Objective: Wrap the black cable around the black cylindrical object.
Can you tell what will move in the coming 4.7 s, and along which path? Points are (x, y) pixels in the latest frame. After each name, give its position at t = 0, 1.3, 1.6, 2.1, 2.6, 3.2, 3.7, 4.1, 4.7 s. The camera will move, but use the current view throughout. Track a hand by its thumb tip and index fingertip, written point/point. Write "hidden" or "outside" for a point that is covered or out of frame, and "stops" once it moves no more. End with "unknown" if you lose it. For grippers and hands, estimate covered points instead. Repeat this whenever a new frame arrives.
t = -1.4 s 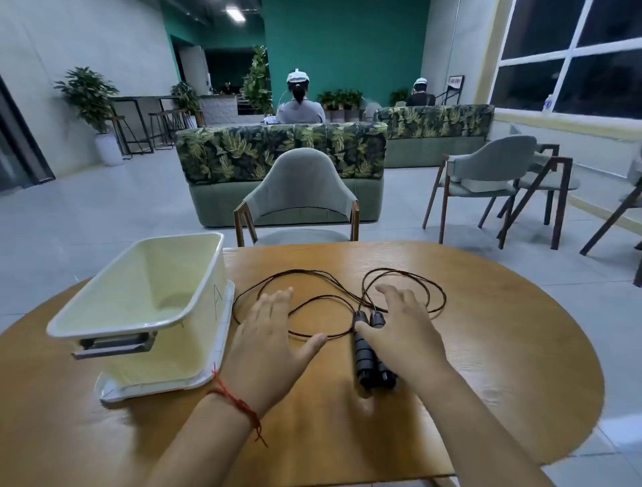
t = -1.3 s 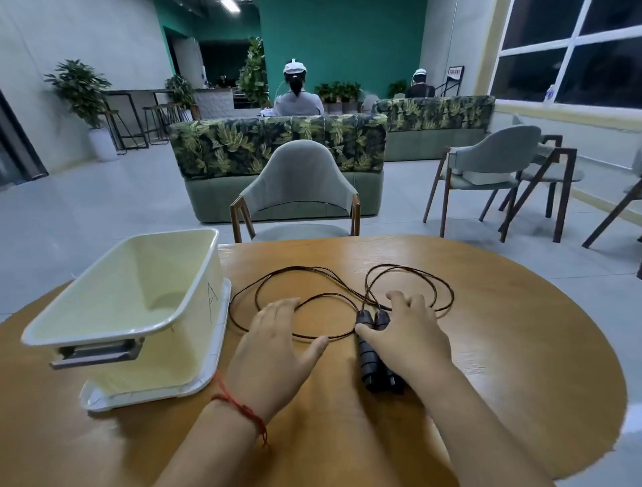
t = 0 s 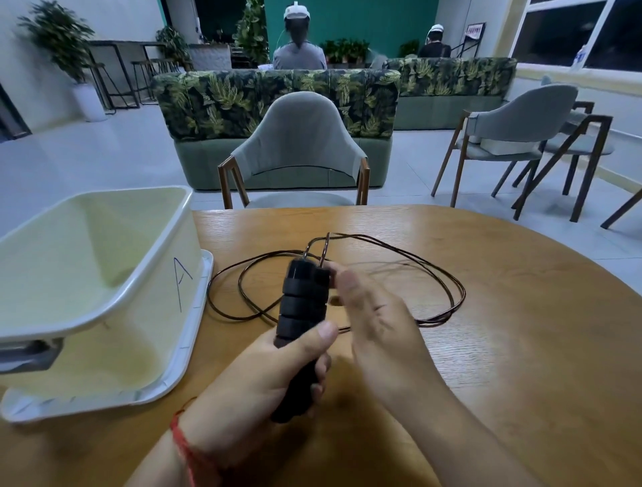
black jump rope with foam handles: (301, 331) (218, 294) (292, 313) (331, 360) (295, 325) (240, 302) (264, 312) (289, 328) (280, 339)
left hand: (339, 329)/(330, 352) (250, 277)/(241, 284) (317, 304)/(304, 283) (314, 359)/(331, 341) (263, 321)/(302, 296) (228, 293)/(264, 301) (231, 302)/(247, 303) (291, 334)/(304, 313) (257, 327)/(281, 296)
right hand: (340, 272)/(322, 259) (350, 320)/(380, 337) (332, 298)/(346, 318) (320, 320)/(341, 319) (311, 297)/(311, 324) (290, 332)/(304, 353) (271, 378)/(306, 398) (301, 339)/(309, 337) (355, 321)/(377, 327)

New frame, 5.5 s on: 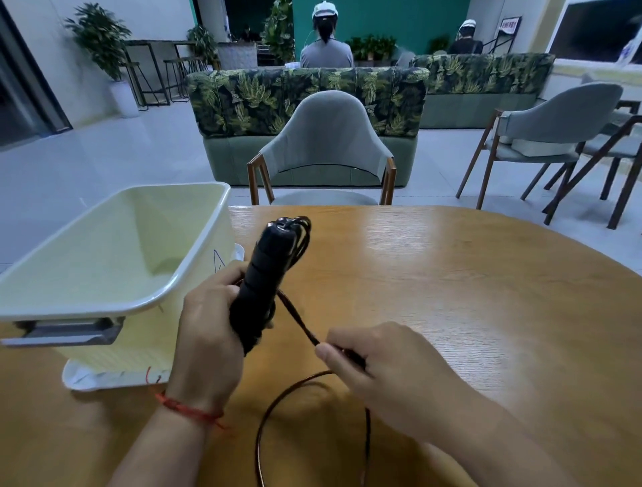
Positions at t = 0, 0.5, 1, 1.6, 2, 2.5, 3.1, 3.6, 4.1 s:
black jump rope with foam handles: (261, 286) (305, 302) (339, 365) (349, 358) (320, 313) (311, 316) (311, 322) (339, 366) (307, 297)
left hand: (234, 289)/(275, 296) (284, 291)/(300, 284) (352, 358)/(360, 339) (322, 342)/(349, 311) (351, 329)/(328, 307) (333, 341)/(309, 288) (332, 334)/(308, 305) (357, 404)/(345, 324) (318, 311)/(320, 295)
right hand: (320, 349)/(348, 369) (327, 341)/(346, 360) (341, 346)/(369, 331) (358, 337)/(366, 336) (343, 326)/(324, 337) (359, 325)/(359, 353) (341, 346)/(362, 368) (358, 322)/(364, 333) (340, 334)/(329, 352)

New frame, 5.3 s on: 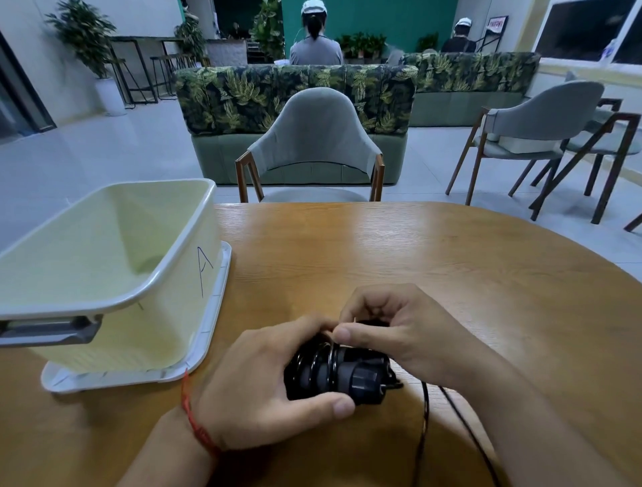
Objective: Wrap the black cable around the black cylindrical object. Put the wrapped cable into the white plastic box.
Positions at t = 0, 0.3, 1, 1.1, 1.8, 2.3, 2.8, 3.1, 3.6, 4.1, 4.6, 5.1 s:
black jump rope with foam handles: (323, 369) (324, 361) (304, 293) (313, 298) (315, 277) (342, 287) (333, 274) (317, 270) (327, 268) (109, 143) (145, 265) (161, 269)
left hand: (354, 398)/(345, 340) (338, 377)/(333, 310) (286, 302)/(297, 251) (297, 316)/(309, 253) (313, 303)/(309, 264) (330, 328)/(329, 269) (301, 283)/(338, 294) (326, 299)/(292, 266) (351, 323)/(298, 285) (3, 232)/outside outside outside
right hand: (339, 338)/(345, 338) (332, 324)/(349, 332) (303, 298)/(290, 287) (307, 300)/(299, 296) (336, 295)/(315, 294) (341, 282)/(328, 291) (333, 293)/(325, 288) (328, 299)/(313, 277) (337, 279)/(332, 263) (112, 145)/(121, 148) (125, 253)/(155, 244) (164, 229)/(159, 231)

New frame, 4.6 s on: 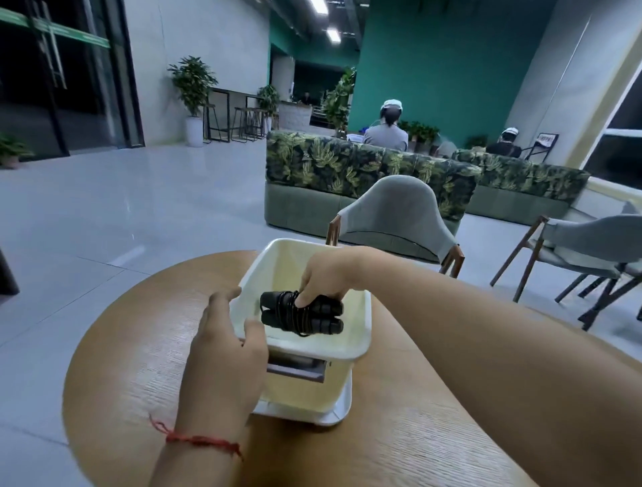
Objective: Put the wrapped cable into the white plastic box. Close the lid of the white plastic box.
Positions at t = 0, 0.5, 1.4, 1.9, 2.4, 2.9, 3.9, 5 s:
black jump rope with foam handles: (301, 312) (303, 316) (295, 315) (402, 274) (464, 326) (505, 367) (542, 388) hidden
white plastic box marked A: (304, 321) (302, 325) (320, 302) (443, 279) (505, 348) (540, 397) (579, 429) (490, 384)
white plastic lid with gray handle: (309, 416) (309, 416) (309, 416) (309, 416) (313, 365) (436, 225) outside (498, 329)
left hand: (248, 317)/(244, 288) (247, 315)/(236, 287) (268, 293)/(252, 270) (367, 377)/(332, 346) (356, 374)/(348, 384) (346, 250)/(340, 270) (470, 258)/(455, 228) (380, 297)/(395, 302)
right hand: (300, 302)/(312, 297) (316, 284)/(306, 284) (376, 297)/(370, 300) (484, 309)/(478, 303) (536, 376)/(521, 362) (608, 374)/(584, 383) outside (491, 344)/(468, 318)

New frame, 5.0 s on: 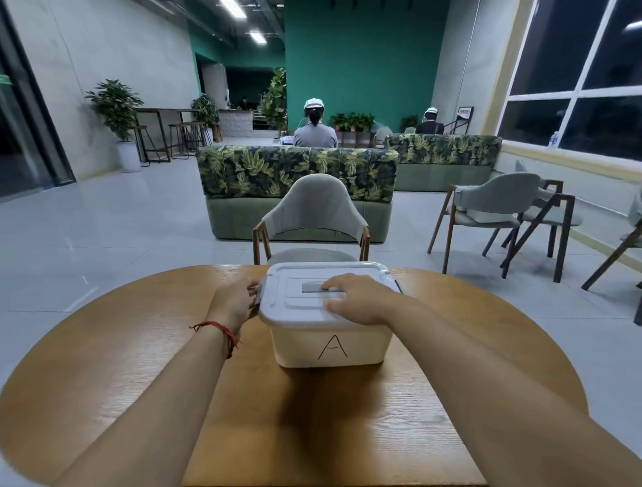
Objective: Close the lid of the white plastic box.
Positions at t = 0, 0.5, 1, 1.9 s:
white plastic box marked A: (330, 331) (334, 331) (334, 329) (230, 339)
white plastic lid with gray handle: (327, 291) (339, 290) (337, 288) (217, 287)
left hand: (250, 287)/(264, 289) (315, 294)/(303, 280) (323, 294)/(301, 282) (229, 295)/(235, 279)
right hand: (327, 303)/(321, 288) (398, 287)/(398, 283) (399, 285)/(408, 281) (264, 295)/(270, 275)

